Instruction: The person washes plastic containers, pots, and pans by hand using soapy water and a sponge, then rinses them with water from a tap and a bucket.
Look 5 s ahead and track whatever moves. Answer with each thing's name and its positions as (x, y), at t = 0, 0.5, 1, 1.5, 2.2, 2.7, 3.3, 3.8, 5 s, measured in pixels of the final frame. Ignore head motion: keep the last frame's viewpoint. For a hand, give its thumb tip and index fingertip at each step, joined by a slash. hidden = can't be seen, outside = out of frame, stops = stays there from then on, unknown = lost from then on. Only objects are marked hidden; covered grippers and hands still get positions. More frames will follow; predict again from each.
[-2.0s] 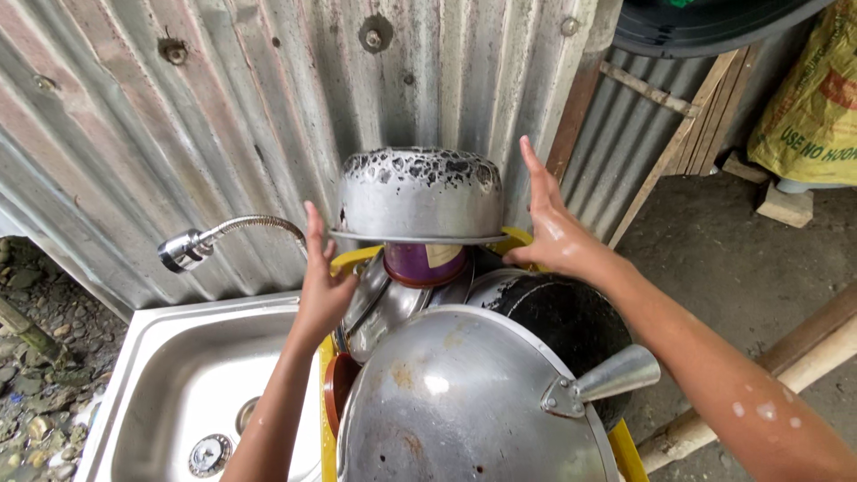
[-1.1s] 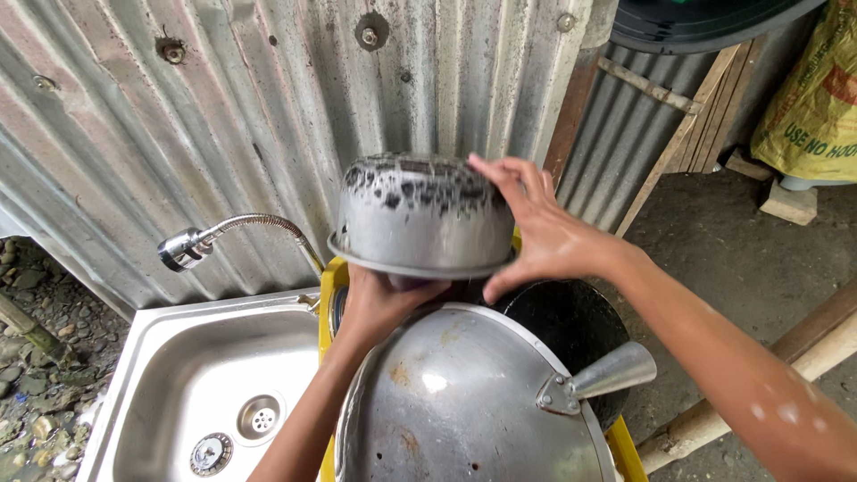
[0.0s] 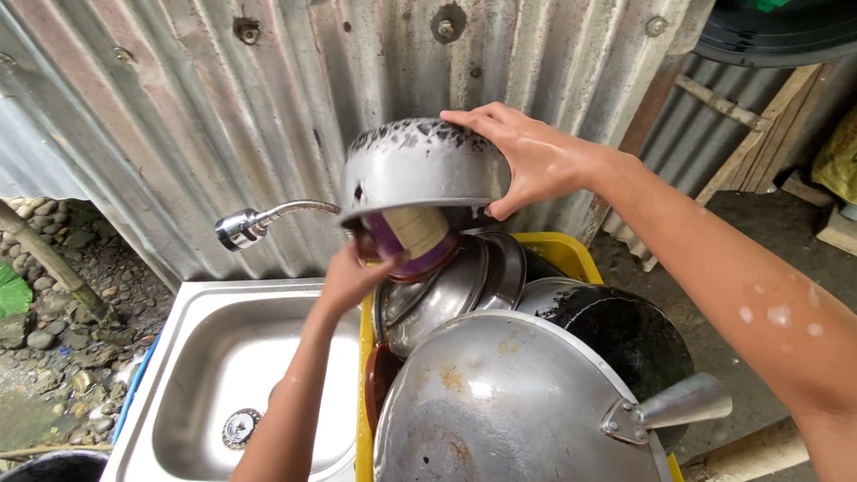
aluminum pot with blackened base: (422, 171) (404, 216) (404, 216) hidden hidden hidden hidden hidden hidden
purple plastic container: (410, 238) (402, 273) (402, 273) hidden hidden hidden hidden hidden hidden
left hand: (400, 253)/(379, 239) (356, 294)/(342, 276) (350, 407)/(358, 379) outside outside outside outside outside outside
right hand: (497, 221)/(440, 110) (464, 280)/(420, 160) (441, 441)/(392, 378) outside outside outside outside outside outside

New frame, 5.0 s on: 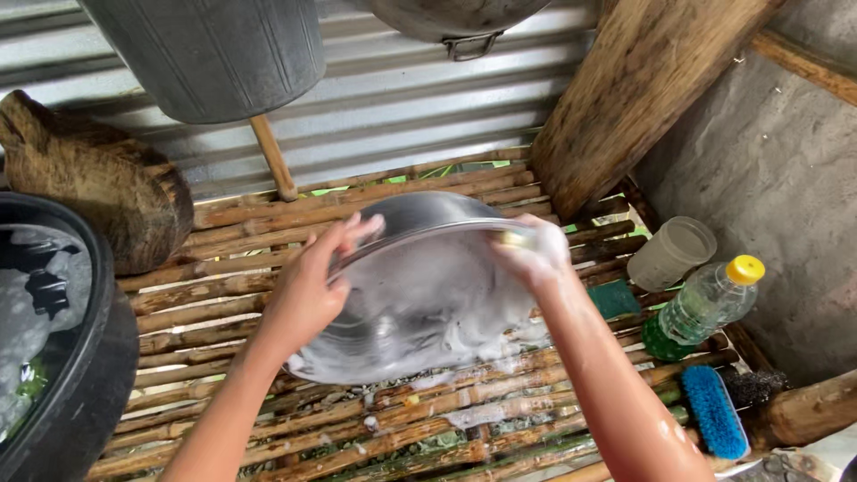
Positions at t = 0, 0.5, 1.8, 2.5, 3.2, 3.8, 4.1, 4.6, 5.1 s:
large stainless steel basin: (415, 288) (414, 338) (421, 326) (433, 266) (406, 266) (454, 308) (438, 326) (437, 339) (440, 338)
yellow and green sponge: (512, 240) (449, 271) (419, 244) (469, 209) (480, 192) (516, 176) (383, 272) (436, 255) (479, 241)
left hand: (350, 275)/(369, 234) (351, 300)/(388, 254) (401, 250)/(455, 202) (423, 206)/(488, 161) (405, 136)/(397, 156) (400, 286)/(411, 267) (351, 342)/(361, 324) (357, 349)/(359, 359) (311, 379)/(331, 394)
right hand: (487, 216)/(474, 213) (451, 244)/(440, 242) (380, 277)/(401, 263) (481, 243)/(469, 220) (459, 239)/(473, 202) (496, 184)/(478, 140) (399, 270)/(384, 226) (416, 282)/(404, 257) (516, 210)/(506, 194)

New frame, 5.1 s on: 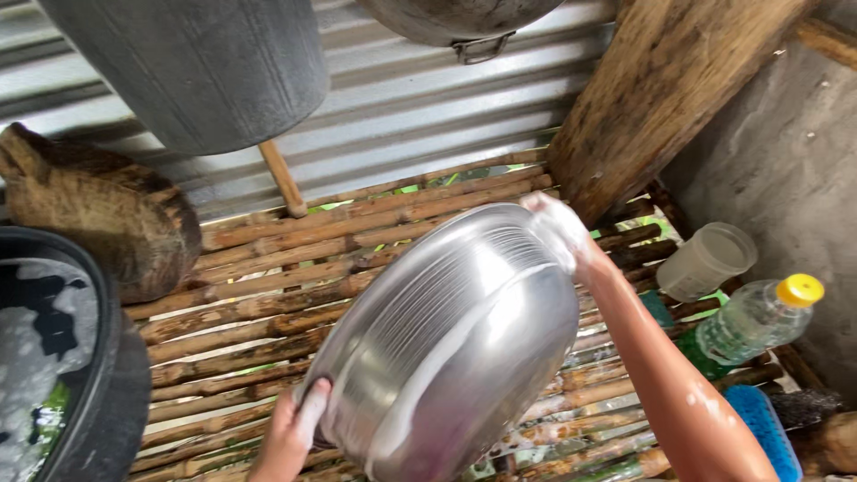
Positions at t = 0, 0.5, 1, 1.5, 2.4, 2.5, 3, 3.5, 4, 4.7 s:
large stainless steel basin: (449, 341) (444, 358) (470, 334) (408, 299) (391, 329) (384, 317) (466, 274) (552, 439) stops
yellow and green sponge: (485, 249) (522, 240) (466, 274) (362, 279) (458, 292) (466, 293) (577, 341) (630, 358) (320, 361) (316, 310)
left hand: (326, 382)/(345, 400) (330, 430)/(337, 430) (384, 358)/(396, 367) (315, 325)/(339, 359) (288, 354)/(320, 344) (303, 339)/(334, 338) (463, 378)/(467, 361) (478, 411)/(476, 396) (278, 376)/(277, 356) (324, 315)/(331, 308)
right hand: (524, 223)/(514, 208) (510, 242)/(494, 225) (444, 259)/(434, 229) (379, 293)/(378, 256) (465, 230)/(467, 219) (474, 284)/(476, 272) (592, 308)/(570, 304) (655, 335)/(651, 326) (323, 367)/(304, 333) (306, 342)/(318, 327)

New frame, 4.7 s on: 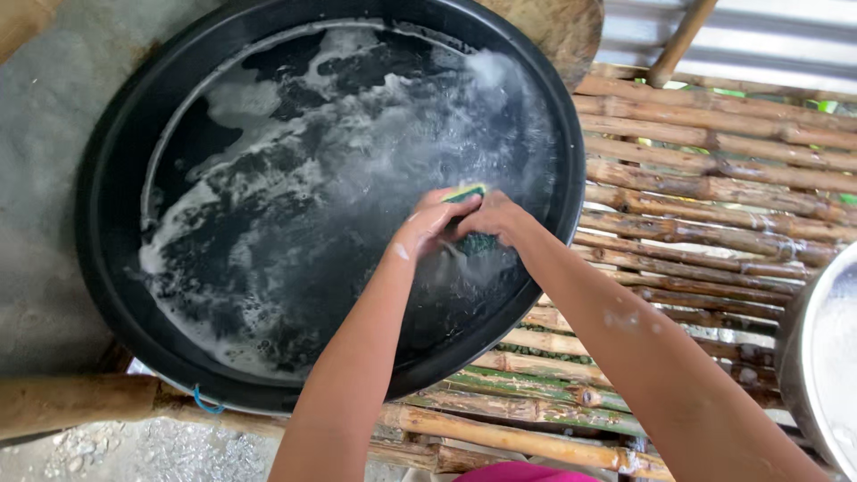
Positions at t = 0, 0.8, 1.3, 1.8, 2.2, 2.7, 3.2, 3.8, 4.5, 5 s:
yellow and green sponge: (463, 197) (469, 213) (489, 190) (510, 164) (500, 181) (489, 199) (480, 214) (490, 93) (439, 214) (452, 201)
left hand: (477, 206)/(482, 197) (469, 190)/(462, 192) (486, 247)/(474, 229) (455, 215)/(463, 202) (396, 196)/(429, 202) (421, 149)/(467, 154) (409, 211)/(433, 213) (465, 77)/(497, 56) (443, 213)/(446, 198) (431, 186)/(410, 190)
right hand: (453, 232)/(458, 215) (489, 185)/(495, 175) (531, 195)/(531, 181) (506, 137)/(499, 146) (446, 211)/(446, 196) (488, 127)/(474, 136) (466, 240)/(463, 218) (470, 75)/(483, 63) (498, 179)/(494, 177) (496, 174)/(497, 182)

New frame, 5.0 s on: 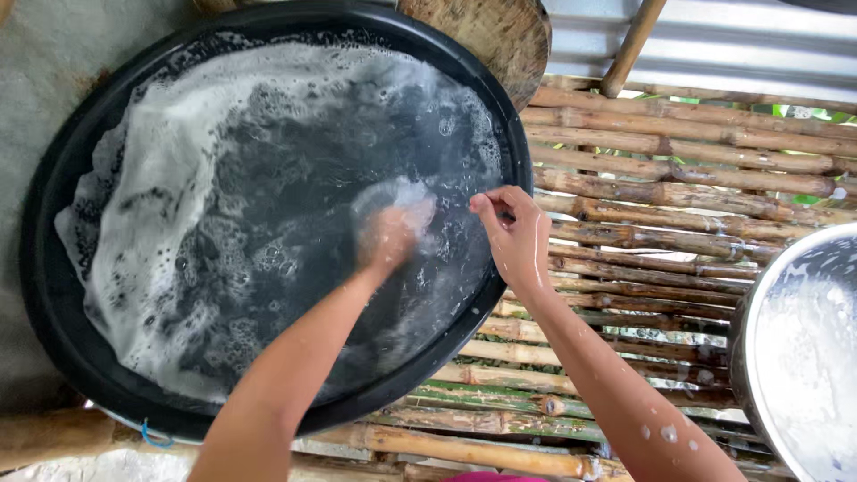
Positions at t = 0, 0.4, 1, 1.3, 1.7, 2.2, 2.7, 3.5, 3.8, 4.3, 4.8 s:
yellow and green sponge: (444, 224) (454, 213) (532, 186) (538, 178) (497, 249) (640, 377) hidden outside outside outside hidden
left hand: (422, 211)/(403, 216) (445, 233)/(446, 208) (508, 122)/(512, 107) (476, 150)/(439, 138) (474, 213)/(497, 215) (614, 340)/(640, 284) outside outside outside outside unknown
right hand: (480, 198)/(483, 205) (489, 196)/(495, 201) (533, 136)/(511, 125) (537, 139)/(517, 169) (506, 223)/(498, 212) (683, 442)/(740, 375) unknown

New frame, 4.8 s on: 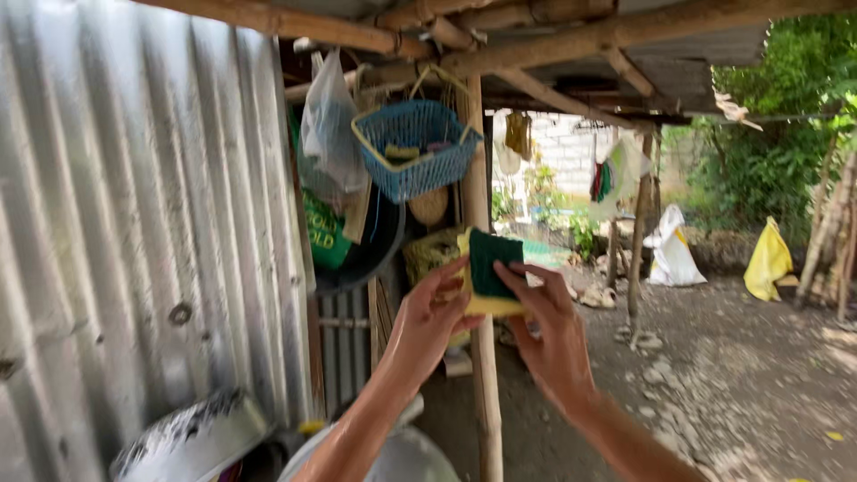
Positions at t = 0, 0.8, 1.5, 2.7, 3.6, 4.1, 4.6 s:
left hand: (467, 291)/(466, 260) (515, 269)/(514, 250) unknown
right hand: (512, 315)/(499, 269) (532, 259)/(526, 246) unknown

